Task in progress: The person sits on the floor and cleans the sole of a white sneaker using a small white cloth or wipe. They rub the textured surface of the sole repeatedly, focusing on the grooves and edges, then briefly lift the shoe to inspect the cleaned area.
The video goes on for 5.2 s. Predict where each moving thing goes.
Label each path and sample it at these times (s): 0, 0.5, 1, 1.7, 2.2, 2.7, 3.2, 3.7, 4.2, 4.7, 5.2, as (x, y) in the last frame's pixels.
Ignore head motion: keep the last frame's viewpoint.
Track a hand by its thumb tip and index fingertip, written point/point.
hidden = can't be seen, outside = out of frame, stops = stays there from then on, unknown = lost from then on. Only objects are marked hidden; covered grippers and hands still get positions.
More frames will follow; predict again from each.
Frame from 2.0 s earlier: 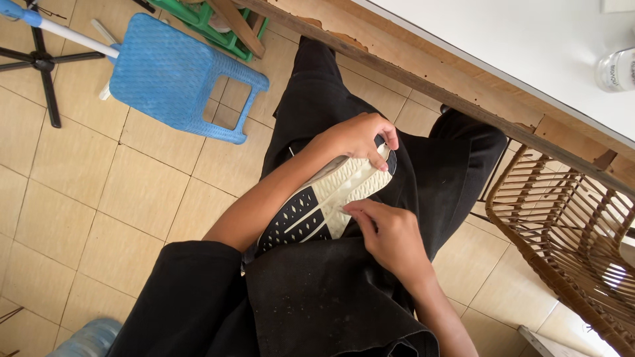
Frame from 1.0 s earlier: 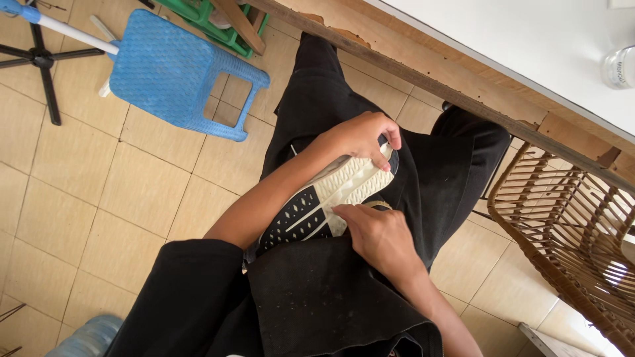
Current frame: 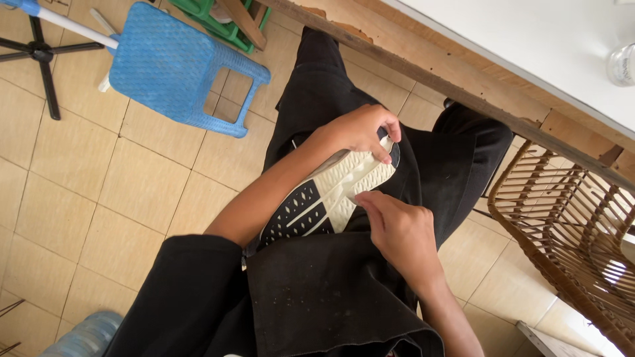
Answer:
small white wipe: (352, 199) (337, 209) (349, 202) (335, 200) (337, 205) (353, 195) (342, 204) (356, 198) (342, 204) (357, 198) (338, 206)
right hand: (365, 204)/(361, 210) (345, 215)/(337, 215) (357, 207)/(350, 206) (348, 209)/(342, 209) (348, 207)/(343, 211) (362, 203)/(355, 199) (353, 211)/(345, 209) (365, 204)/(361, 202) (352, 208)/(346, 208) (368, 207)/(359, 205) (347, 210)/(339, 211)

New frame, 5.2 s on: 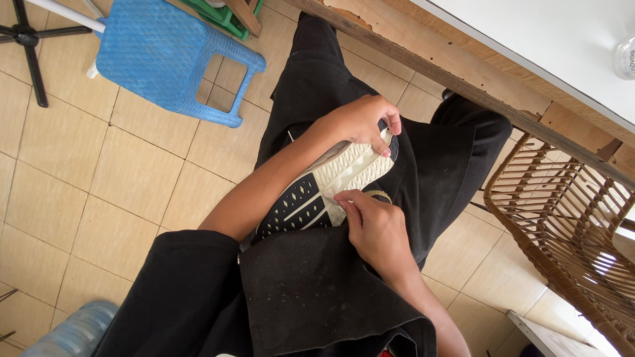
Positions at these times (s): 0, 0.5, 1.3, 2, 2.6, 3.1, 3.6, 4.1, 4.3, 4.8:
small white wipe: (334, 200) (347, 194) (328, 199) (330, 197) (336, 200) (334, 207) (331, 199) (323, 193) (323, 191) (336, 189)
right hand: (343, 205)/(336, 205) (360, 199)/(351, 199) (345, 210)/(335, 211) (338, 204)/(332, 204) (346, 206)/(338, 203) (345, 208)/(339, 213) (341, 204)/(334, 204) (342, 202)/(331, 204) (336, 194)/(335, 200) (347, 193)/(340, 194)

